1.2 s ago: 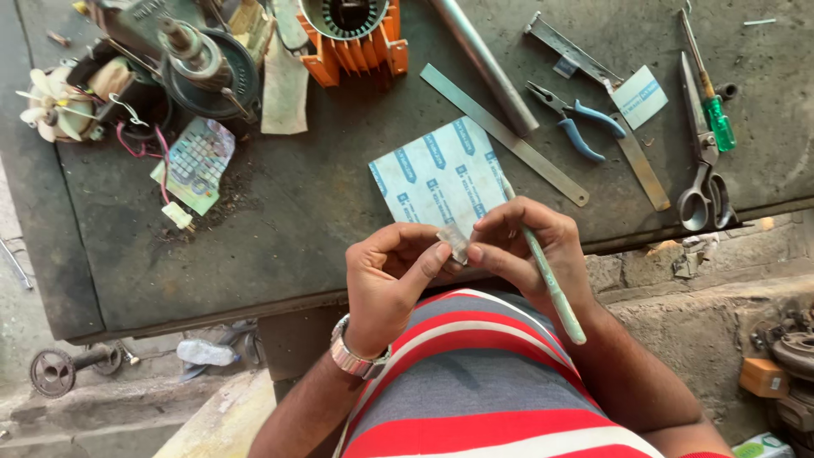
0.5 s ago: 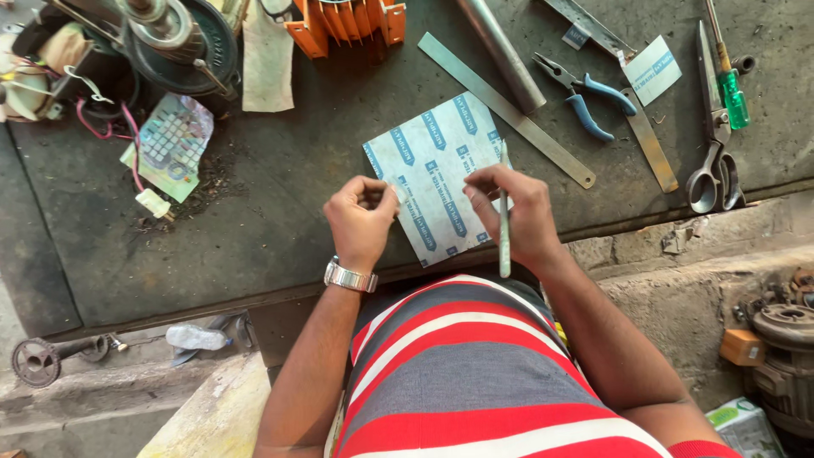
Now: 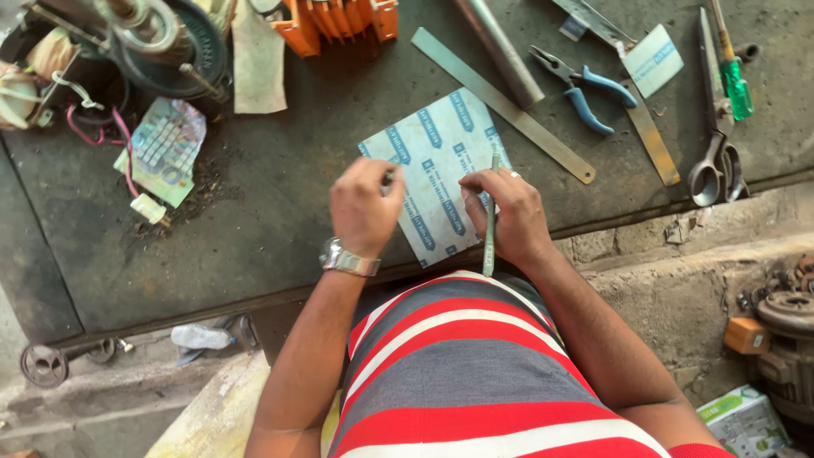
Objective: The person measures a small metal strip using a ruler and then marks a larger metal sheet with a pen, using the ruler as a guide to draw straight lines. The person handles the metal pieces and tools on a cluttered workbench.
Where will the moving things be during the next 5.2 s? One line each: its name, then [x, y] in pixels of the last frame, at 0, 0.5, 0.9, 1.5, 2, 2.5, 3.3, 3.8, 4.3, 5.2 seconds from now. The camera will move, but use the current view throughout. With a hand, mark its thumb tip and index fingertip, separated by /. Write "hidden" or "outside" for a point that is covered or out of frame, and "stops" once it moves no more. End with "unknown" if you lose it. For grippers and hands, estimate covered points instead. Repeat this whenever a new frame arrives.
white sheet with blue printed logos: [436, 176] [436, 176] [436, 176] [428, 205] [454, 196] [456, 194] [465, 187] [458, 185] [459, 190] [433, 171]
pale green pen: [491, 219] [468, 190] [481, 188] [503, 229] [514, 221] [524, 214] [470, 208] [473, 209] [535, 205] [501, 165]
small translucent grey strip: hidden hidden hidden hidden [365, 208] [381, 196] [406, 177] [398, 173] [394, 170] [370, 158]
left hand: [404, 172]/[396, 168] [389, 178]/[381, 163] [382, 175]/[375, 165] [341, 188]/[336, 175] [359, 213]/[348, 196] [390, 180]/[385, 165] [410, 190]/[406, 168] [398, 179]/[399, 162] [402, 183]/[397, 166] [380, 161]/[370, 144]
right hand: [468, 195]/[467, 185] [452, 175]/[454, 145] [470, 183]/[490, 142] [464, 212]/[462, 160] [511, 176]/[494, 147] [498, 200]/[507, 168] [440, 189]/[436, 160] [437, 187]/[436, 161] [501, 190]/[524, 161] [459, 143]/[478, 108]

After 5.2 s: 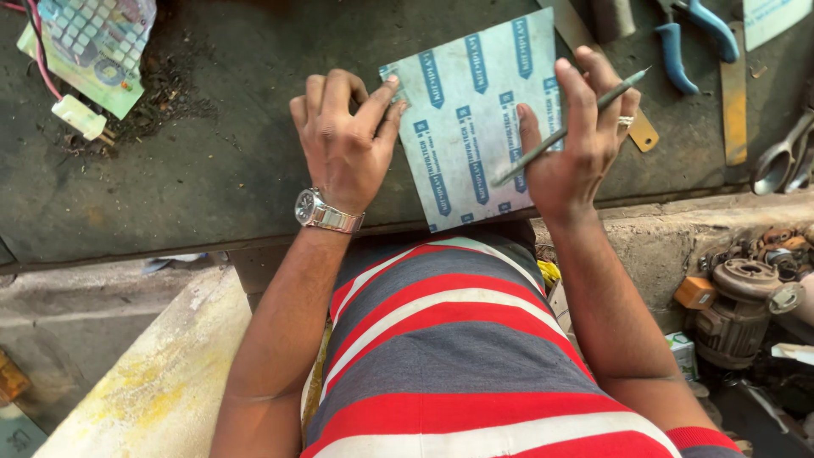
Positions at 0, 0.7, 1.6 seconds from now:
pale green pen: [568, 129] [572, 104] [595, 109]
left hand: [408, 97]/[400, 72] [405, 108]/[403, 84] [405, 114]/[407, 78]
right hand: [517, 89]/[561, 46] [537, 80]/[563, 45] [557, 69]/[575, 60]

